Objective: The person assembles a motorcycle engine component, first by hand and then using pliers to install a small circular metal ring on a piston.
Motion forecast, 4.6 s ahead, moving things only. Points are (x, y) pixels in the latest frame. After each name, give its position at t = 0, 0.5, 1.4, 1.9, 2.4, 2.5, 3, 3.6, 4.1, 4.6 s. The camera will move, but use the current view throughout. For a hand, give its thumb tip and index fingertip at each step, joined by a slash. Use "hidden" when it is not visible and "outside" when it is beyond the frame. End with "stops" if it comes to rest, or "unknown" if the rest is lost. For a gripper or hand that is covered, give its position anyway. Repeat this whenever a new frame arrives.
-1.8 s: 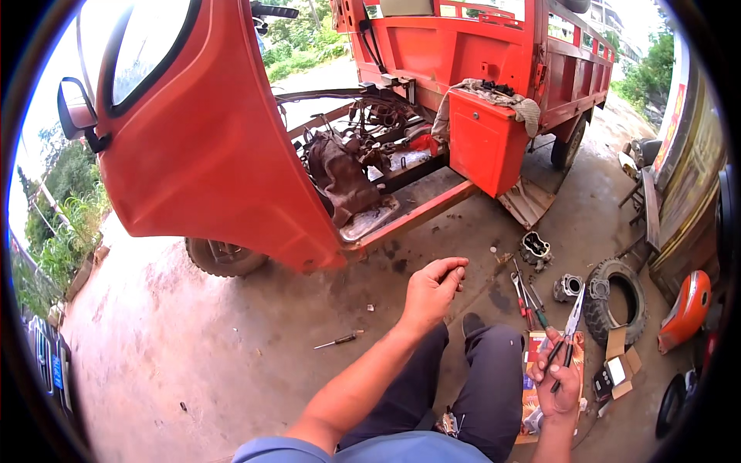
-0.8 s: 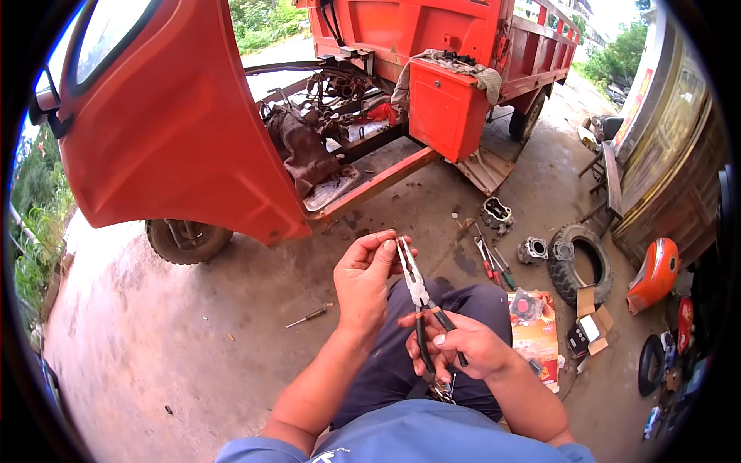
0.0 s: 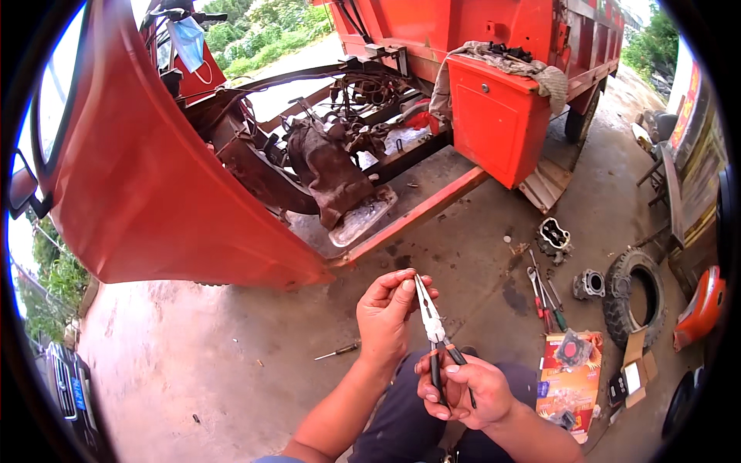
needle-nose pliers with black handles: (438, 340) (387, 189) (315, 121) (307, 124) stops
small metal circlip ring: (416, 273) (364, 166) (304, 113) (298, 115) (299, 118) (298, 117) hidden hidden hidden hidden
silver piston: hidden (337, 104) (337, 104) (289, 110) (293, 117) hidden hidden hidden (293, 119) (292, 118)
left hand: (405, 282)/(407, 273) (359, 175)/(359, 173) (288, 133)/(284, 133) (295, 131)/(288, 129) (299, 127)/(289, 119) stops
right hand: (450, 367)/(418, 368) (406, 191)/(381, 204) (331, 120)/(312, 127) (322, 121)/(304, 130) (320, 124)/(302, 134) (319, 123)/(300, 134) (317, 124)/(298, 134) (320, 124)/(302, 136) (319, 124)/(303, 136) (318, 123)/(310, 137)

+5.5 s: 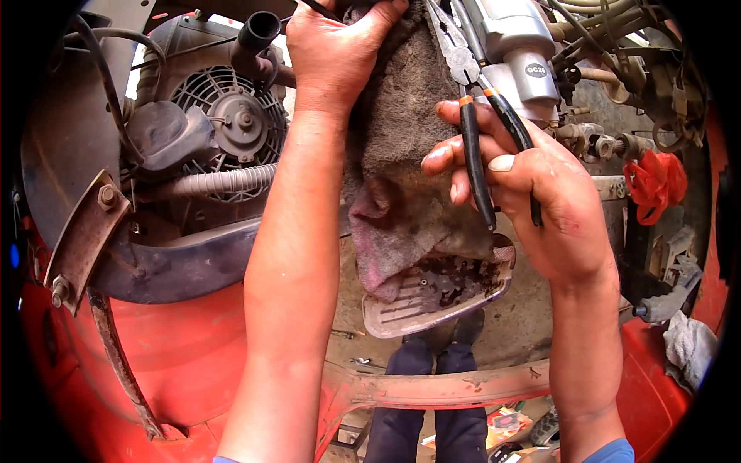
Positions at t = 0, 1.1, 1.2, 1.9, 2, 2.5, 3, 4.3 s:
needle-nose pliers with black handles: (470, 84) (464, 67) (457, 66) (466, 52) (471, 51) (472, 66) (489, 96) (480, 74)
right hand: (503, 162)/(457, 110) (537, 148)/(464, 115) (538, 140)/(460, 115) (532, 100)/(458, 99) (526, 102)/(462, 98) (512, 117)/(455, 104) (527, 133)/(474, 125) (519, 88)/(481, 90)

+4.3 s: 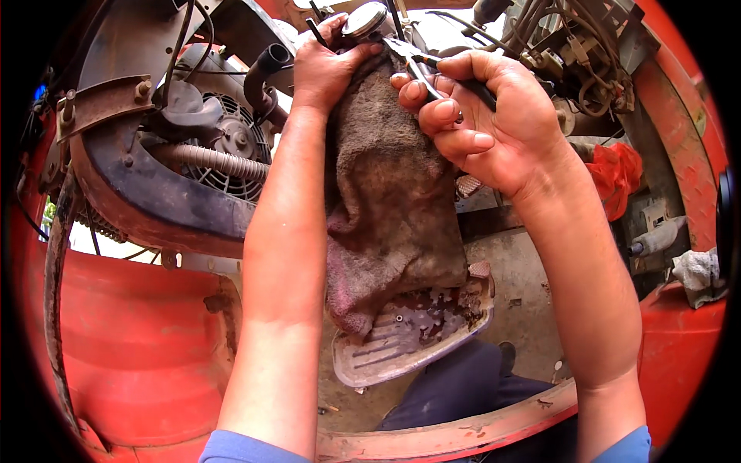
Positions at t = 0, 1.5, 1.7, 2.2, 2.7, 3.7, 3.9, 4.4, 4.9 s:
needle-nose pliers with black handles: (417, 60) (392, 64) (402, 72) (421, 83) (413, 77) (399, 68) (406, 64) (409, 67) (403, 61)
right hand: (444, 66)/(419, 70) (411, 92)/(390, 103) (428, 102)/(402, 106) (455, 117)/(424, 113) (450, 110)/(416, 106) (413, 99)/(410, 103) (412, 99)/(417, 105) (423, 116)/(432, 133) (404, 100)/(416, 118)

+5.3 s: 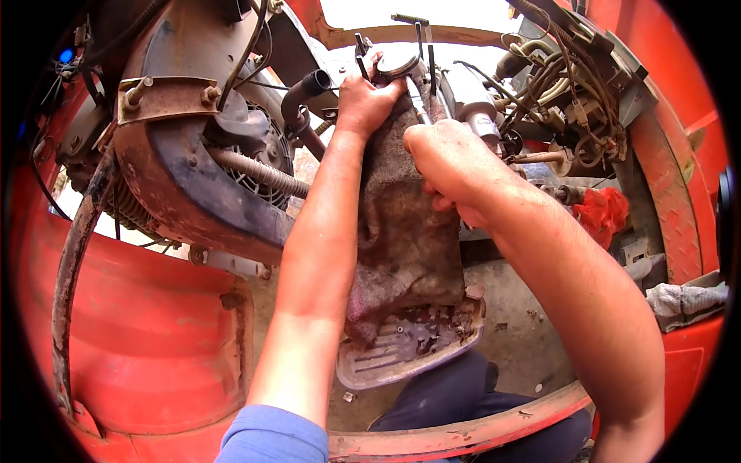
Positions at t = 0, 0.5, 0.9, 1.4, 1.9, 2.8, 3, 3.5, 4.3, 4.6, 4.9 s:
needle-nose pliers with black handles: (423, 116) (432, 122) (434, 120) (435, 115) (435, 119) (430, 134) (433, 131) (433, 123) (439, 119) (434, 116) (436, 105)
right hand: (417, 153)/(428, 172) (427, 147)/(425, 159) (428, 154)/(429, 164) (429, 147)/(438, 163) (430, 149)/(431, 164) (429, 154)/(422, 167) (434, 146)/(424, 156) (431, 147)/(427, 158) (438, 146)/(438, 161) (437, 154)/(447, 161) (439, 136)/(444, 157)

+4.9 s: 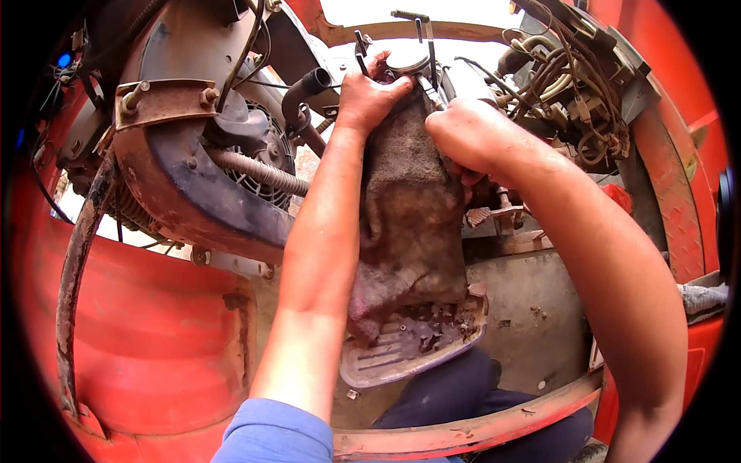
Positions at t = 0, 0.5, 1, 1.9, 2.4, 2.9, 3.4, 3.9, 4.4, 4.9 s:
needle-nose pliers with black handles: (438, 102) (452, 124) (446, 122) (436, 113) (437, 121) (432, 118) (433, 117) (429, 113) (422, 120) (397, 111)
silver piston: (406, 61) (405, 61) (398, 59) (395, 58) (393, 60) stops
left hand: (412, 79)/(389, 53) (412, 79)/(393, 55) (406, 83)/(384, 49) (400, 78)/(382, 45) (392, 75)/(389, 49) (392, 75)/(381, 45) (397, 78)/(381, 46) (398, 78)/(381, 47) (393, 74)/(383, 47) (382, 70)/(380, 45)
right hand: (440, 134)/(446, 154) (460, 139)/(450, 153) (454, 138)/(437, 148) (451, 118)/(431, 135) (437, 125)/(420, 145) (437, 128)/(418, 147) (441, 125)/(422, 144) (432, 128)/(422, 140) (436, 125)/(423, 140) (394, 142)/(392, 141)

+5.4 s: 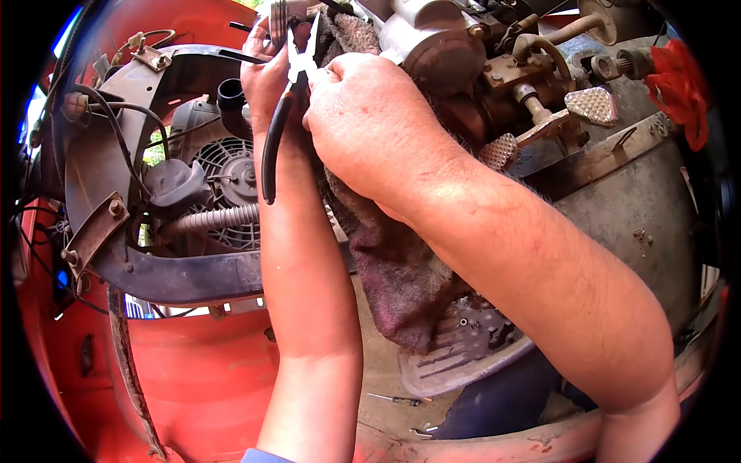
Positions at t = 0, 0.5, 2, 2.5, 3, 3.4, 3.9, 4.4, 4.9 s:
needle-nose pliers with black handles: (300, 72) (300, 73) (303, 81) (305, 84) (306, 87) stops
left hand: (286, 33)/(278, 12) (294, 30)/(284, 14) (296, 31)/(297, 21) (295, 36)/(291, 13) (290, 39)/(288, 18) (287, 42)/(283, 24) stops
right hand: (328, 109)/(329, 101) (320, 95)/(323, 110) (318, 82)/(328, 116) (315, 90)/(325, 121) (312, 91)/(320, 116) (317, 86)/(321, 114) (312, 90)/(321, 113) stops

